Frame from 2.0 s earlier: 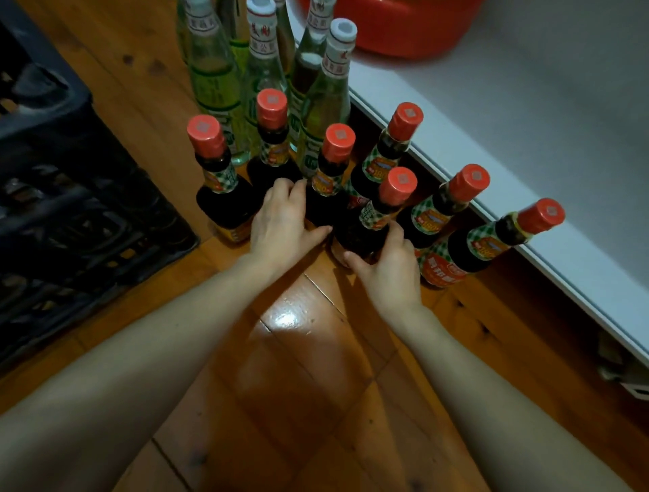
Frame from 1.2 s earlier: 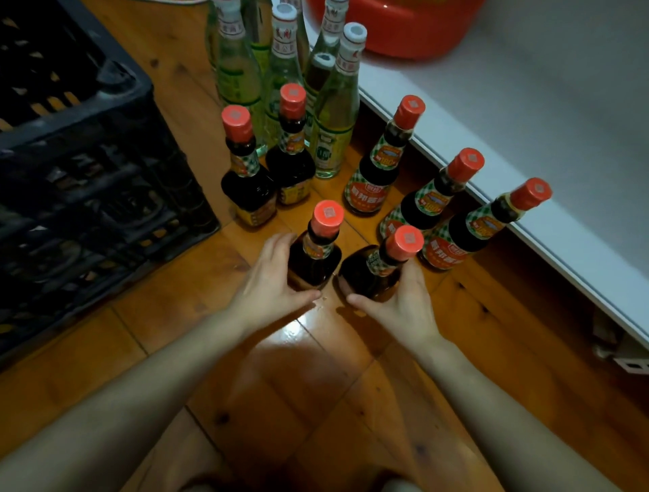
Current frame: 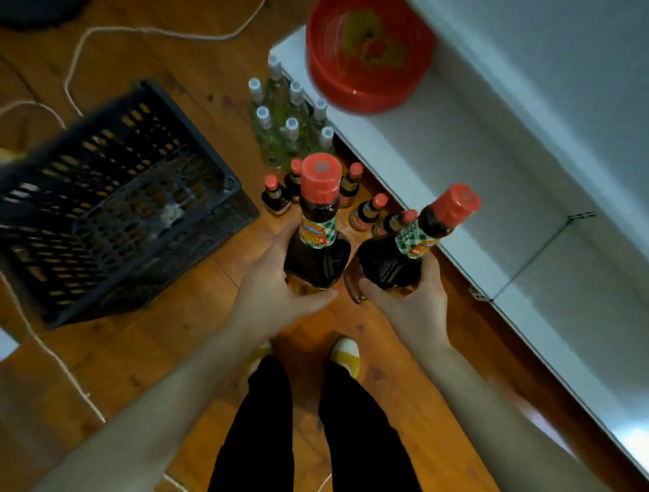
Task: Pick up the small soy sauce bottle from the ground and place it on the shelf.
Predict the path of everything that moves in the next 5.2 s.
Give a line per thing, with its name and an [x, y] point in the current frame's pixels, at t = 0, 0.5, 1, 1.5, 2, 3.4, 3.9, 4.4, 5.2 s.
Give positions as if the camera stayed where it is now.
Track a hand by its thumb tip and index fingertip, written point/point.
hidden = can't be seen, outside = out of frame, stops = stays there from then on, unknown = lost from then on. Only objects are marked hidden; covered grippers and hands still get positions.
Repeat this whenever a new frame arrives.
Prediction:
squat soy sauce bottle with yellow label: [403, 252] outside hidden hidden hidden hidden hidden hidden hidden

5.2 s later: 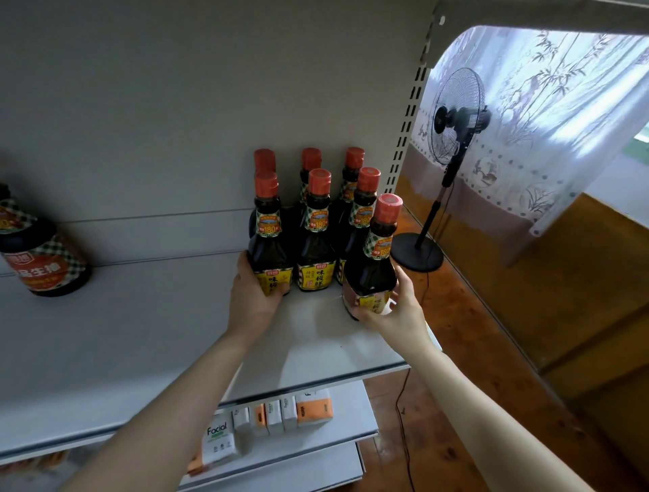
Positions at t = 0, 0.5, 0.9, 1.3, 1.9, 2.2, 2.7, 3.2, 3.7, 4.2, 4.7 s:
squat soy sauce bottle with yellow label: [372, 263] [373, 262] [373, 261] [372, 261] [357, 285] stops
left hand: [288, 284]/[251, 248] [287, 284]/[253, 249] [285, 284]/[251, 250] [287, 286]/[242, 253] [130, 410]/[115, 380] outside unknown
right hand: [353, 310]/[388, 262] [351, 307]/[378, 276] [350, 309]/[374, 282] [351, 309]/[375, 282] [282, 358]/[300, 325] outside outside unknown

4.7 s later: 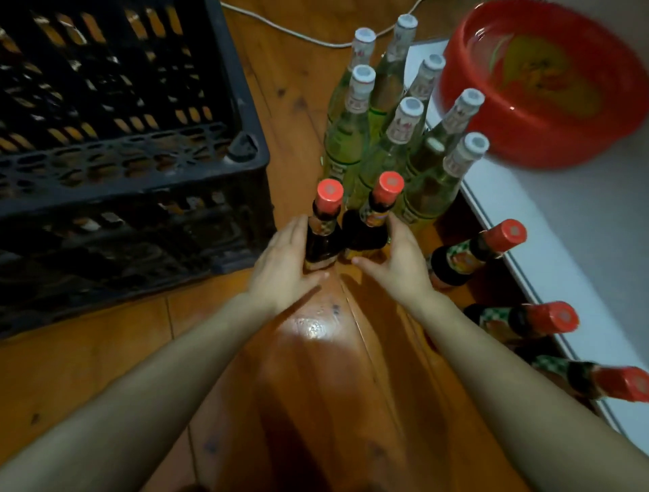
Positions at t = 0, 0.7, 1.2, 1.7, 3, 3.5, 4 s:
squat soy sauce bottle with yellow label: [323, 231] [318, 261] [315, 275] [326, 214] hidden hidden hidden
squat soy sauce bottle with yellow label: [369, 221] [371, 263] [370, 277] outside hidden hidden hidden
left hand: [328, 272]/[304, 210] [322, 294]/[308, 242] [321, 316]/[309, 256] [374, 426]/[300, 153] unknown
right hand: [350, 258]/[382, 208] [347, 291]/[375, 248] [338, 308]/[368, 262] [573, 362]/outside unknown

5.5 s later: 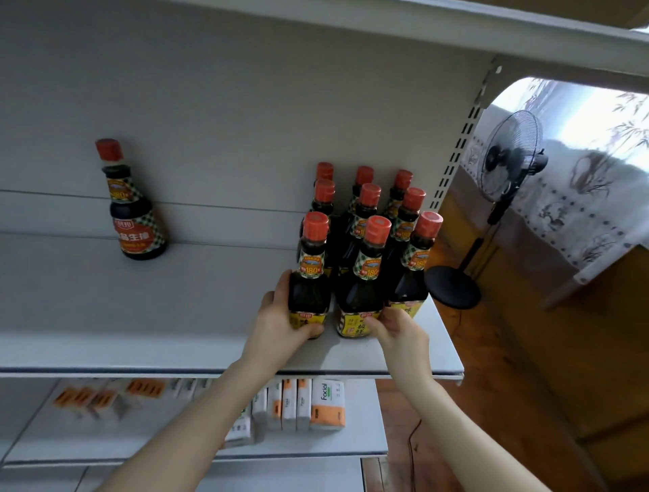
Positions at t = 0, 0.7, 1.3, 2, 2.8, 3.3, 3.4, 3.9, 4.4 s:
squat soy sauce bottle with yellow label: [310, 278] [316, 267] [322, 267] stops
squat soy sauce bottle with yellow label: [363, 282] [365, 272] stops
left hand: [319, 326]/[292, 268] [329, 313]/[302, 263] [350, 305]/[304, 263] [337, 312]/[311, 254] [332, 315]/[295, 284] [358, 314]/[339, 332] [358, 313]/[340, 332] [359, 312]/[339, 327] [329, 320]/[289, 294]
right hand: [367, 315]/[375, 311] [404, 310]/[428, 297] [391, 302]/[424, 276] [385, 313]/[419, 280] [384, 311]/[415, 279] [386, 312]/[412, 286] [386, 312]/[411, 287] [386, 312]/[412, 285] [380, 316]/[417, 281]

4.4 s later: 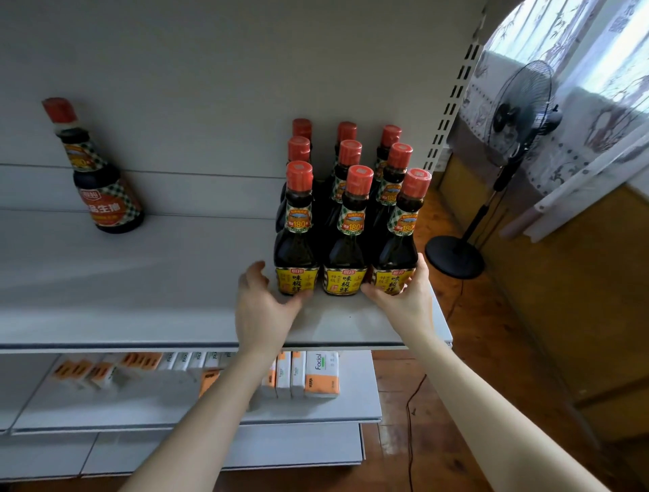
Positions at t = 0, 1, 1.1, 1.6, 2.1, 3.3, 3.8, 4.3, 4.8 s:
left hand: [309, 291]/[266, 265] [300, 304]/[268, 269] [294, 313]/[264, 275] [195, 344]/[162, 301] outside outside outside outside outside
right hand: [363, 285]/[404, 248] [375, 299]/[404, 271] [380, 307]/[403, 286] [261, 319]/[278, 299] outside outside outside outside outside

